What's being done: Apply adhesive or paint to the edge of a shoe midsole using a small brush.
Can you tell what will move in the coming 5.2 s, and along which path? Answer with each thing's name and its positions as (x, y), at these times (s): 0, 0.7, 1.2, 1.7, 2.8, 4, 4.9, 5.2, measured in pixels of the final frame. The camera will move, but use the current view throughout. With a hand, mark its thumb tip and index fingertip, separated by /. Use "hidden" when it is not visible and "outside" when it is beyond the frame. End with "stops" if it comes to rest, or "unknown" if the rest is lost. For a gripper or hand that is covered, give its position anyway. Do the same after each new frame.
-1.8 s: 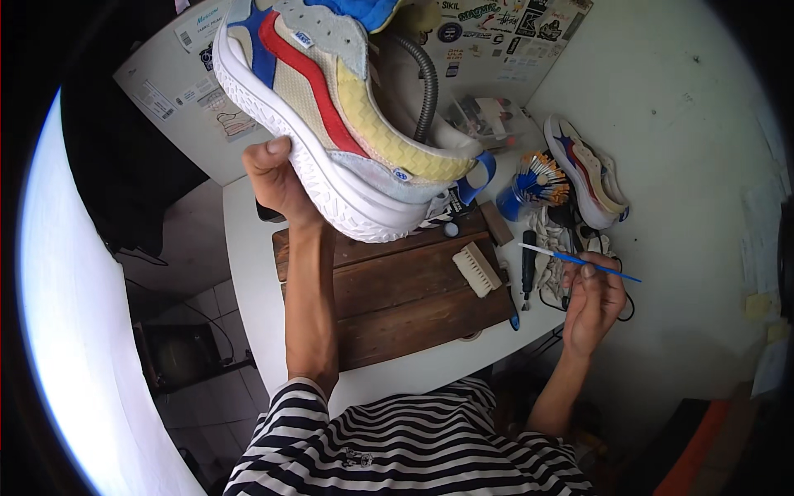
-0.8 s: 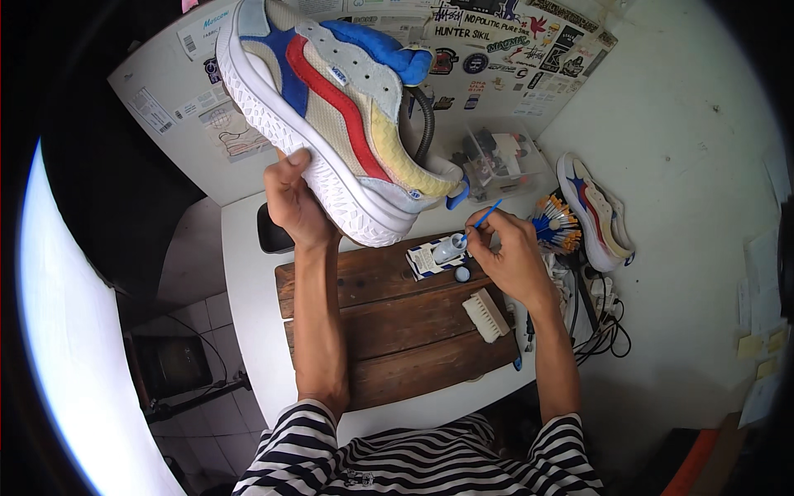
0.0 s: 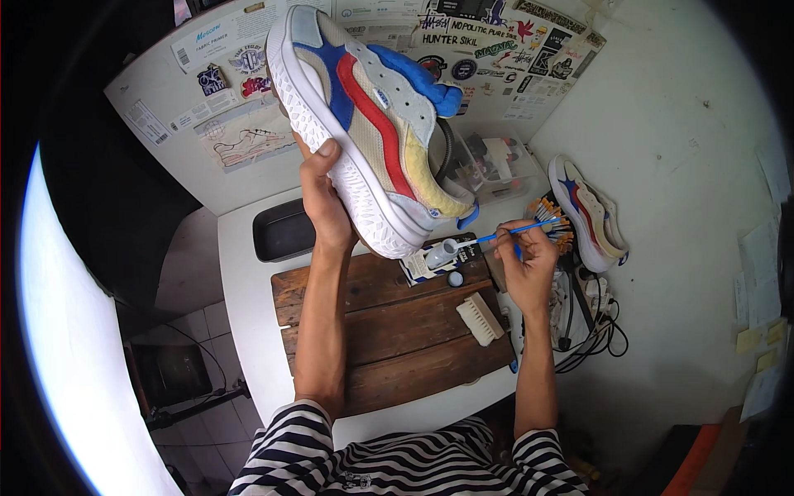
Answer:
multicolor sneaker with white sole: (366, 134) (377, 135) (490, 173) (511, 181) stops
small blue paintbrush: (509, 232) (536, 249) (624, 322) stops
left hand: (312, 141)/(344, 117) (320, 136)/(354, 115) (456, 223)/(418, 142) (479, 245)/(439, 137) (473, 246)/(428, 145) stops
right hand: (500, 237)/(501, 231) (523, 256)/(525, 248) (631, 336)/(639, 324) stops

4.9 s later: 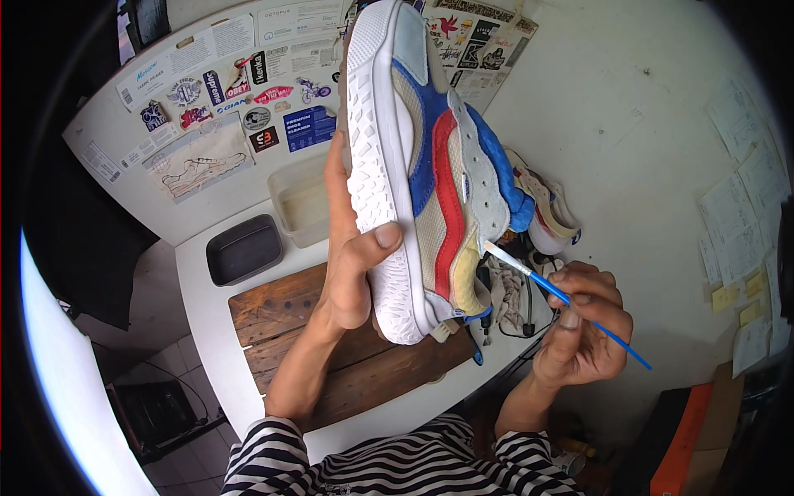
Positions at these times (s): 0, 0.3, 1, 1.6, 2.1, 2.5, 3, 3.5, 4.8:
multicolor sneaker with white sole: (428, 175) (428, 174) (426, 172) (428, 174) (429, 175) (352, 157) (247, 155) hidden (283, 155)
small blue paintbrush: (569, 301) (572, 301) (566, 300) (572, 302) (572, 303) (579, 279) (450, 231) (417, 232) (511, 242)
left hand: (391, 244)/(350, 148) (391, 244)/(348, 148) (389, 243)/(349, 144) (390, 245)/(349, 146) (391, 246)/(357, 149) (291, 190)/(292, 138) (172, 193)/(198, 156) unknown
right hand: (572, 308)/(584, 297) (572, 311)/(586, 300) (560, 307)/(576, 297) (570, 309)/(585, 298) (572, 313)/(582, 296) (591, 289)/(595, 270) (435, 237)/(442, 227) (406, 242)/(409, 234) (508, 245)/(510, 233)

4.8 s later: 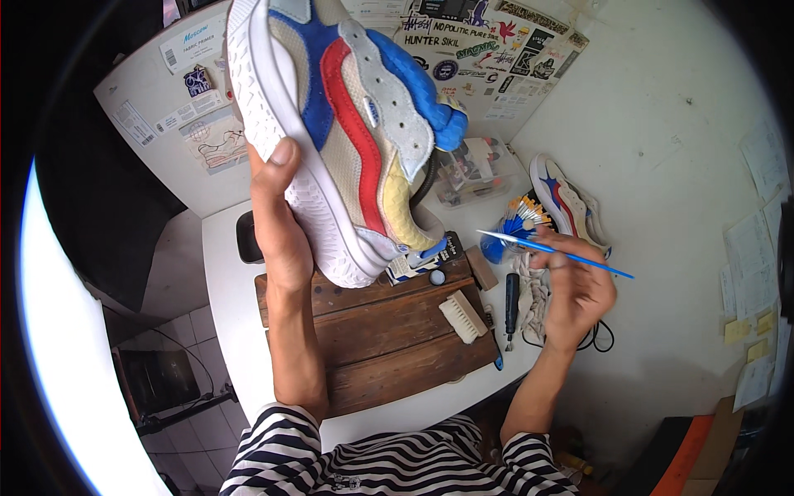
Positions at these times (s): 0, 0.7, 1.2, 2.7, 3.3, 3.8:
multicolor sneaker with white sole: (345, 136) (443, 156) (442, 156) (442, 156) (440, 156) hidden
small blue paintbrush: (556, 252) (577, 290) (577, 284) (580, 292) (588, 275) (582, 295)
left hand: (259, 144)/(289, 113) (411, 188)/(359, 105) (410, 189)/(356, 105) (407, 191)/(354, 109) (404, 183)/(365, 107) unknown
right hand: (554, 254)/(556, 243) (590, 295)/(593, 279) (579, 283)/(591, 273) (591, 293)/(596, 282) (600, 286)/(608, 273) (590, 304)/(598, 293)

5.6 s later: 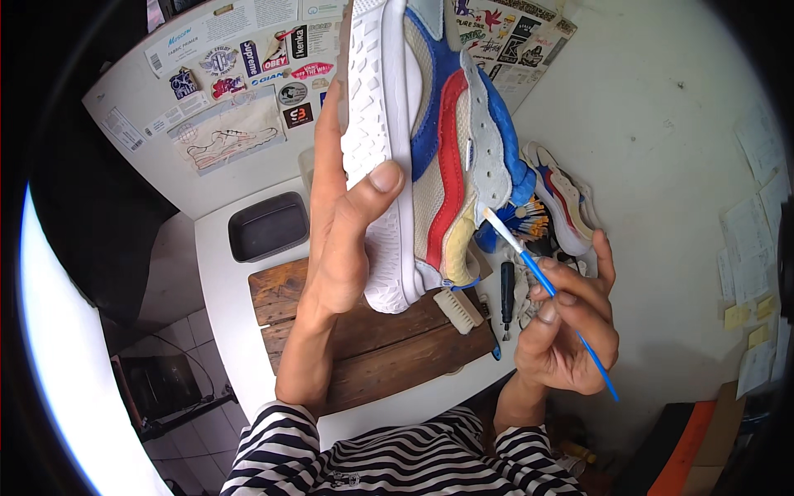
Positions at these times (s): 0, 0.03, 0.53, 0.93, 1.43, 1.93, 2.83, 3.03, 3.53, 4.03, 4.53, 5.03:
multicolor sneaker with white sole: (429, 145) (430, 144) (427, 145) (428, 146) (430, 146) (430, 147) (291, 137) (302, 139) (311, 139) (313, 140) (322, 138) (402, 157)
small blue paintbrush: (555, 295) (557, 297) (547, 293) (550, 301) (568, 293) (573, 290) (450, 215) (439, 216) (463, 211) (472, 212) (479, 228) (591, 268)
right hand: (551, 297)/(569, 295) (551, 296)/(573, 296) (540, 298)/(561, 293) (543, 303)/(564, 298) (578, 303)/(585, 294) (580, 302)/(588, 291) (440, 222)/(448, 218) (429, 224)/(439, 223) (450, 214)/(461, 217) (462, 213)/(471, 213) (471, 230)/(475, 226) (619, 278)/(614, 258)

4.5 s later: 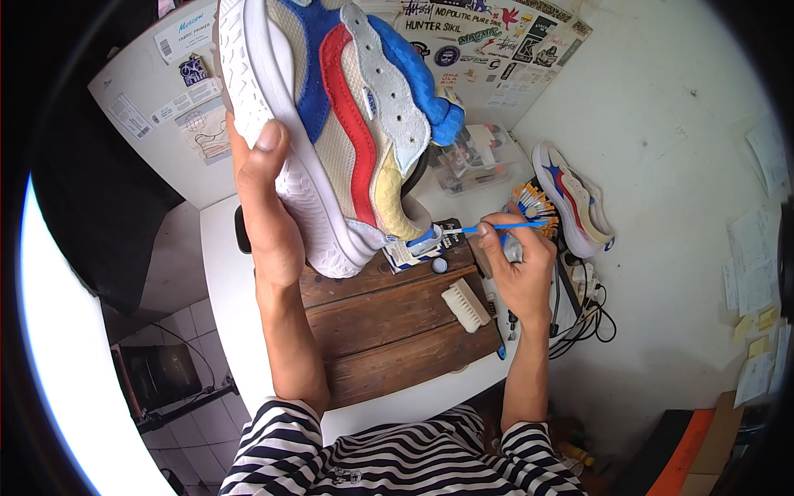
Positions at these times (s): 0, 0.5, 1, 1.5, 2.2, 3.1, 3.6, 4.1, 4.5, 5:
multicolor sneaker with white sole: (340, 129) (425, 152) (468, 165) stops
small blue paintbrush: (494, 227) (608, 273) (581, 287) (579, 284) (573, 285) (579, 289) (568, 310) (529, 330) (525, 325) (519, 322)
left hand: (246, 131)/(259, 111) (391, 142)/(355, 81) (446, 177)/(400, 97) stops
right hand: (485, 229)/(490, 225) (634, 284)/(630, 264) (581, 292)/(589, 279) (579, 285)/(589, 274) (571, 286)/(587, 276) (576, 287)/(590, 279) (569, 306)/(581, 293) (524, 314)/(537, 314) (522, 316)/(534, 313) (519, 313)/(524, 315)

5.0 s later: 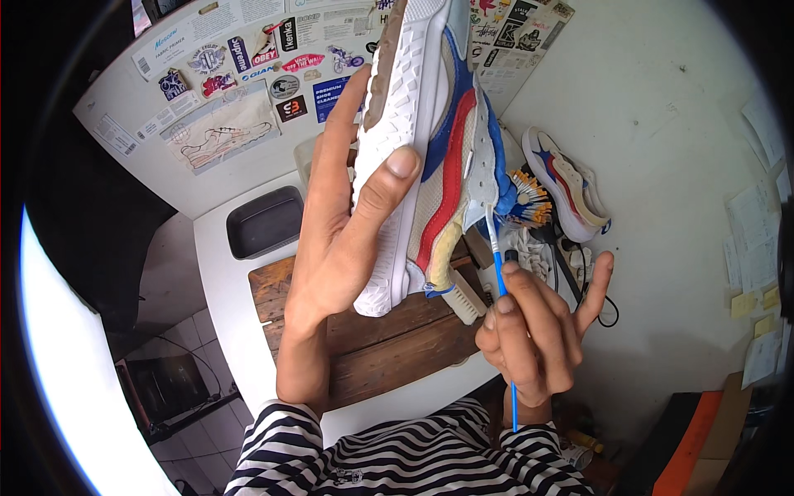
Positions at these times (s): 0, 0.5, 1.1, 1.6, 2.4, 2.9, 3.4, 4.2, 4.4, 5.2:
multicolor sneaker with white sole: (435, 149) (434, 149) (439, 152) (440, 151) (443, 152) (444, 151) (432, 148) (288, 136) (294, 140) (312, 139)
small blue paintbrush: (506, 312) (514, 313) (511, 318) (504, 311) (511, 319) (513, 326) (555, 325) (460, 202) (441, 203) (479, 199)
left hand: (410, 160)/(364, 81) (410, 160)/(362, 82) (409, 161)/(364, 83) (413, 162)/(368, 82) (420, 166)/(370, 84) (417, 162)/(371, 84) (395, 158)/(355, 87) (190, 141)/(208, 123) (207, 132)/(228, 118) (212, 138)/(211, 137)
right hand: (507, 304)/(511, 306) (510, 300)/(512, 306) (508, 311)/(520, 307) (504, 309)/(504, 308) (504, 308)/(513, 309) (507, 311)/(519, 310) (554, 333)/(570, 320) (447, 205)/(460, 210) (431, 207)/(444, 214) (467, 198)/(477, 202)

